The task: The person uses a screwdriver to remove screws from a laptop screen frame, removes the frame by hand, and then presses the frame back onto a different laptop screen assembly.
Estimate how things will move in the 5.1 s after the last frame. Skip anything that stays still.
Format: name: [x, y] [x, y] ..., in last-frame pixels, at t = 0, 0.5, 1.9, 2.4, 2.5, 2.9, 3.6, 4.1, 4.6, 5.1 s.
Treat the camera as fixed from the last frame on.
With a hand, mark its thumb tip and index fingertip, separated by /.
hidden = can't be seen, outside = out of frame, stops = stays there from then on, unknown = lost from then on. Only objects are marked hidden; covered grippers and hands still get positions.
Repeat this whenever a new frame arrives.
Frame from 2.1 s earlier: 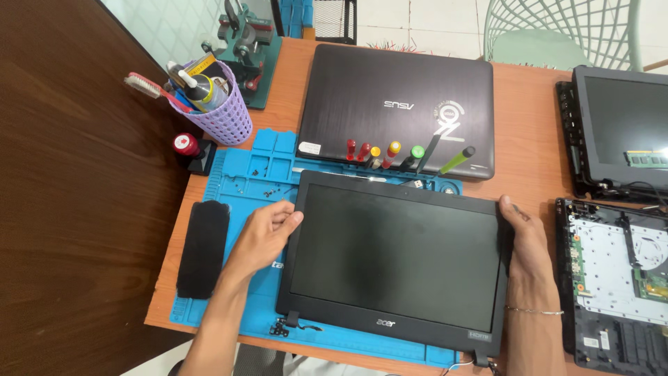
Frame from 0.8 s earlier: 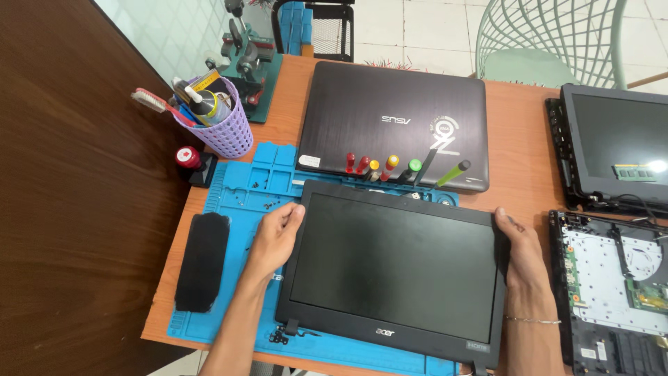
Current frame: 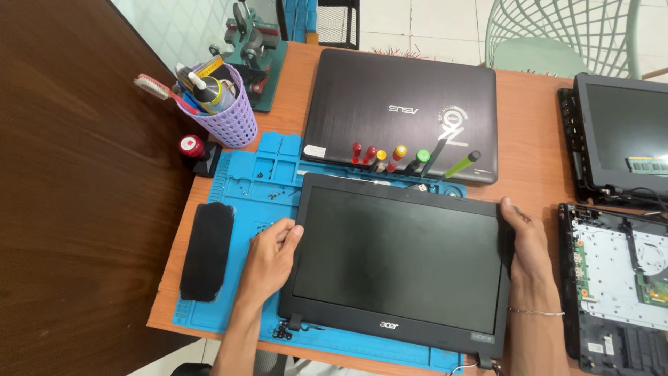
left hand: [299, 227]/[298, 235] [297, 229]/[296, 238] [288, 270]/[290, 277] [288, 292]/[279, 310] [287, 294]/[276, 310] [285, 306]/[277, 323] [285, 318]/[277, 334] [285, 315]/[277, 336] [289, 314]/[260, 337] [283, 313]/[274, 341]
right hand: [506, 201]/[492, 204] [441, 221]/[452, 202] [297, 192]/[305, 189] [297, 192]/[307, 192] [297, 192]/[306, 192] [296, 193]/[305, 191] [292, 193]/[300, 188] [289, 195]/[296, 186] [312, 288]/[305, 268] [334, 364]/[314, 320]

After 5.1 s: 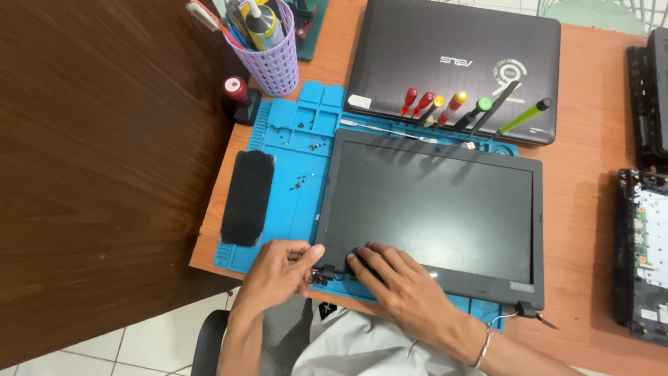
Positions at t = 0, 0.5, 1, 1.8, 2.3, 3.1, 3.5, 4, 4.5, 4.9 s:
black Acer laptop screen assembly: [432, 212] [435, 216] [436, 217] [444, 216] [443, 215] [446, 210] [448, 210] [450, 210] [451, 203] [454, 199]
left hand: [322, 248]/[311, 274] [313, 263]/[316, 248] [319, 261]/[314, 254] [343, 277]/[330, 251] [346, 268]/[335, 255] [335, 249]/[317, 231] [352, 252]/[344, 236] [364, 254]/[351, 239] [364, 248]/[347, 236] [357, 254]/[323, 246]
right hand: [371, 299]/[355, 255] [374, 288]/[363, 255] [383, 276]/[364, 247] [403, 272]/[376, 242] [400, 271]/[375, 241] [406, 255]/[382, 227] [407, 258]/[379, 230] [402, 254]/[383, 234] [413, 250]/[406, 230] [415, 242]/[408, 229]

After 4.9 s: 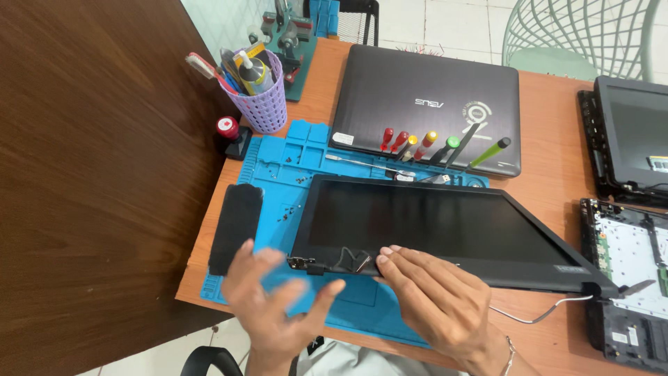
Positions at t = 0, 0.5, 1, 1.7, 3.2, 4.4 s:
left hand: [342, 282]/[309, 276] [352, 276]/[352, 274] [363, 290]/[361, 284] [359, 293]/[367, 281] [404, 284]/[411, 273] [427, 282]/[436, 272]
right hand: [395, 269]/[387, 257] [395, 278]/[391, 263] [413, 273]/[404, 261] [415, 292]/[399, 271] [469, 286]/[458, 273] [524, 344]/[540, 336]

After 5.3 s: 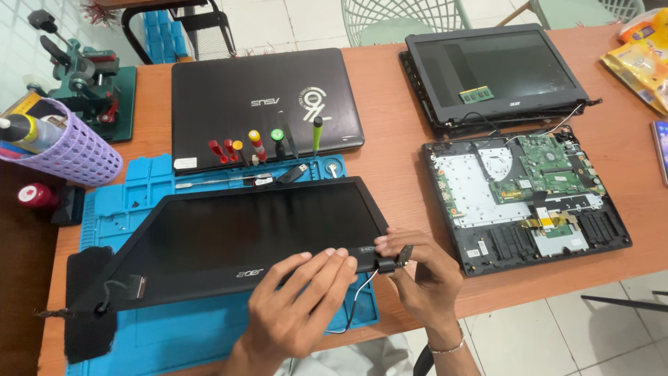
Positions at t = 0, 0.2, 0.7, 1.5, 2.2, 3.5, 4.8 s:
black Acer laptop screen assembly: [256, 236] [258, 235] [253, 235] [256, 236] [262, 247] [275, 249] [277, 248]
left hand: [347, 274]/[347, 259] [350, 272]/[351, 258] [361, 277]/[361, 255] [361, 278]/[362, 255] [340, 293]/[348, 272] [352, 305]/[362, 282] [319, 328]/[319, 301]
right hand: [381, 263]/[391, 254] [382, 261]/[393, 254] [380, 263]/[391, 250] [377, 279]/[389, 260] [392, 291]/[396, 283] [376, 281]/[379, 275] [358, 284]/[392, 287]

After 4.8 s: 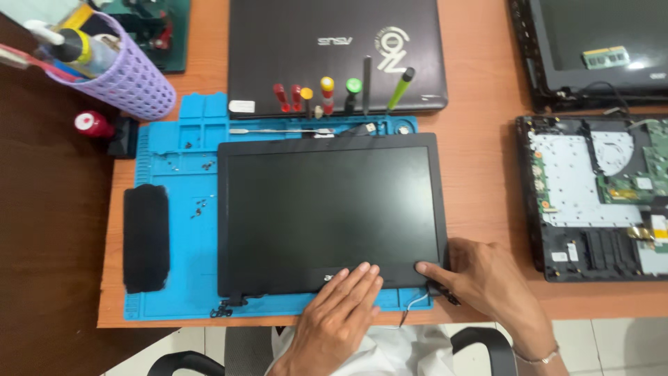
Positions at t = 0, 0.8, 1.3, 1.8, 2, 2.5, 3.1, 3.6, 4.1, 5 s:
black Acer laptop screen assembly: [331, 214] [330, 220] [327, 221] [325, 221] [326, 218] [314, 212] [325, 216] [324, 210] [321, 208] [329, 218]
left hand: [372, 305]/[375, 278] [325, 316]/[310, 280] [209, 285]/[196, 278] [217, 285]/[200, 285] [221, 278]/[203, 281] [245, 173]/[247, 148] [270, 155]/[265, 144] [273, 146]/[269, 143] [279, 144]/[274, 143] [364, 145]/[361, 139]
right hand: [417, 265]/[454, 273] [355, 299]/[346, 276] [295, 316]/[270, 282] [272, 324]/[241, 287] [264, 307]/[250, 276] [308, 219]/[308, 179] [312, 151]/[308, 134] [301, 144]/[311, 138] [353, 147]/[358, 129] [428, 153]/[422, 151]

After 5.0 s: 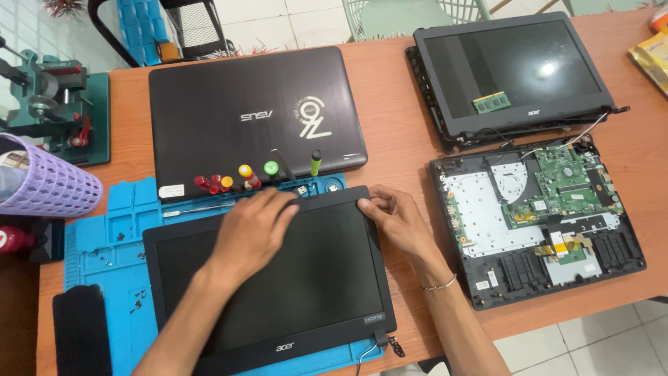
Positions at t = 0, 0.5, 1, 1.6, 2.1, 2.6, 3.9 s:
black Acer laptop screen assembly: [269, 284] [275, 279] [272, 277] [271, 274] [273, 280] [273, 285] [285, 283]
left hand: [293, 209]/[291, 201] [331, 196]/[324, 197] [365, 192]/[349, 194] [362, 189]/[348, 190] [344, 236]/[345, 198] [357, 295]/[353, 250] [168, 318]/[154, 306]
right hand: [360, 203]/[356, 200] [371, 231]/[370, 233] [372, 250]/[370, 252] [378, 283]/[384, 278] [377, 269]/[380, 282] [374, 264]/[383, 278] [376, 256]/[386, 250]

